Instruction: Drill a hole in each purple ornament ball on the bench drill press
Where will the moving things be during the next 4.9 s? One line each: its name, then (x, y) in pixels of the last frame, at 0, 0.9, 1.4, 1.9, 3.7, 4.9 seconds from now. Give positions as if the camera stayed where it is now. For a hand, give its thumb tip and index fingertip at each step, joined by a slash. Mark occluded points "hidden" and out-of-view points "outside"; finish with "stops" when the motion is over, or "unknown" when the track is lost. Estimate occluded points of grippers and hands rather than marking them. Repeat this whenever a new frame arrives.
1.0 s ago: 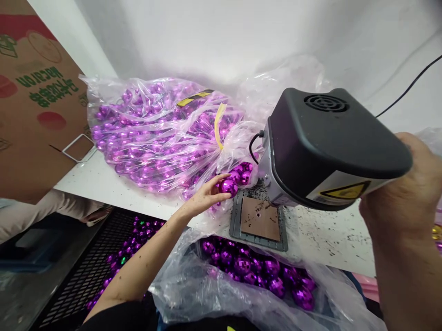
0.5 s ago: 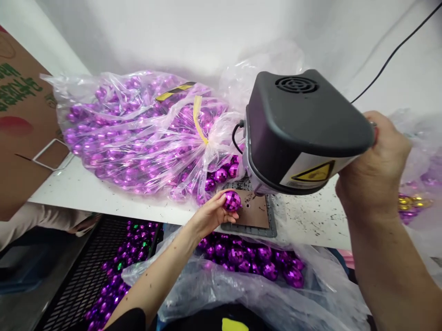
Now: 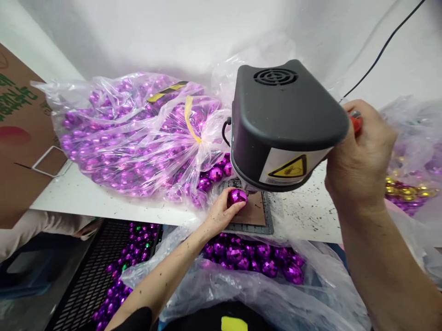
drill press feed lever with red grip: (355, 123) (374, 152) (348, 195) (330, 225) hidden (358, 122)
purple faceted ornament ball: (238, 198) (247, 202) (246, 203) (245, 204) hidden hidden
purple faceted ornament ball: (216, 173) (216, 173) (216, 173) (216, 173) (217, 171) (244, 202)
left hand: (245, 200)/(240, 191) (253, 207)/(249, 193) (254, 209)/(251, 192) (254, 208)/(250, 195) (221, 176)/(221, 167) (249, 206)/(245, 191)
right hand: (333, 107)/(324, 132) (342, 140)/(325, 143) unknown

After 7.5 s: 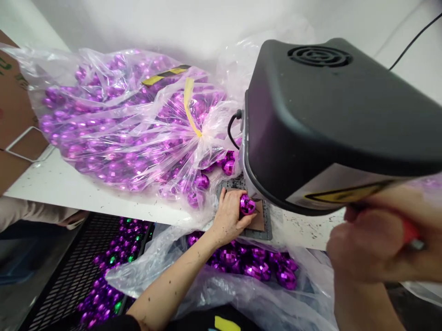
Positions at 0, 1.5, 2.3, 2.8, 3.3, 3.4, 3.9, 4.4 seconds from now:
drill press feed lever with red grip: hidden (406, 129) hidden hidden (405, 132) (409, 132) (409, 131) (395, 237)
purple faceted ornament ball: (229, 165) (216, 186) hidden hidden hidden hidden hidden hidden
purple faceted ornament ball: hidden hidden hidden (211, 173) (235, 198) (239, 198) (245, 205) (246, 205)
left hand: (253, 212)/(251, 198) (212, 176)/(221, 175) (189, 201)/(197, 196) (215, 185)/(220, 169) (241, 197)/(238, 189) (243, 200)/(241, 190) (252, 210)/(247, 194) (252, 210)/(251, 197)

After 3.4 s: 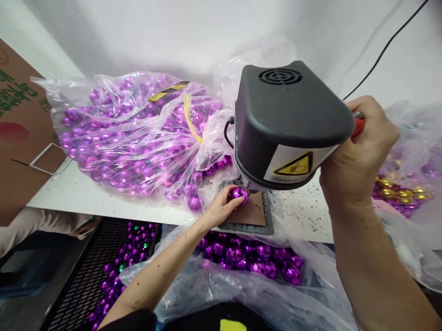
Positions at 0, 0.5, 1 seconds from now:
drill press feed lever with red grip: (358, 124) (357, 124) (353, 204)
purple faceted ornament ball: (239, 196) (245, 202) (247, 202)
left hand: (243, 196)/(241, 189) (252, 206)/(247, 191) (252, 206)/(251, 194)
right hand: (327, 106)/(326, 127) (326, 107)/(326, 127) (324, 188)/(310, 179)

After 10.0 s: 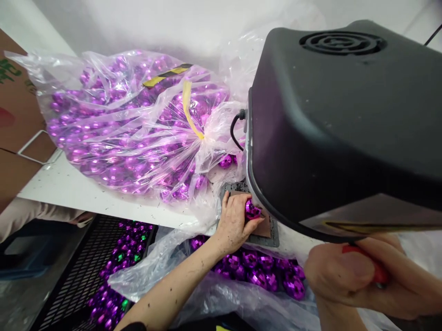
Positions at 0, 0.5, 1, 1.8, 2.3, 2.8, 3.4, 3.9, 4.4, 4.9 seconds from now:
drill press feed lever with red grip: (369, 265) hidden hidden hidden hidden outside outside outside outside (417, 268)
purple faceted ornament ball: hidden hidden hidden hidden hidden (214, 178) (233, 210) (240, 209) (249, 208) (251, 209)
left hand: (260, 216)/(255, 200) (260, 216)/(256, 199) (257, 215)/(249, 199) (200, 200)/(194, 189) (202, 190)/(198, 178) (218, 183)/(218, 177) (238, 215)/(236, 198) (248, 215)/(241, 195) (257, 214)/(251, 197) (258, 215)/(254, 199)

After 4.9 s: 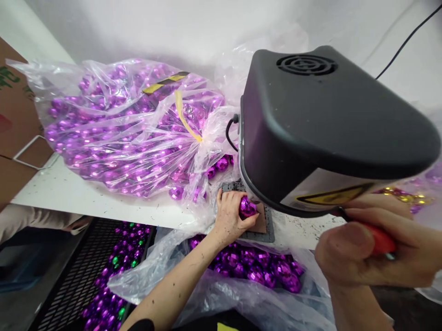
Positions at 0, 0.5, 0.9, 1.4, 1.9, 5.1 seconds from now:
drill press feed lever with red grip: (376, 240) (355, 246) (345, 247) (325, 242) (427, 179) hidden
left hand: (254, 213)/(250, 198) (257, 215)/(251, 198) (258, 215)/(250, 199) (256, 215)/(250, 199) (250, 221)/(245, 204) (208, 215)/(202, 192)
right hand: (336, 223)/(332, 211) (320, 226)/(325, 222) (315, 229)/(316, 225) (299, 225)/(301, 222) (422, 158)/(363, 152) unknown

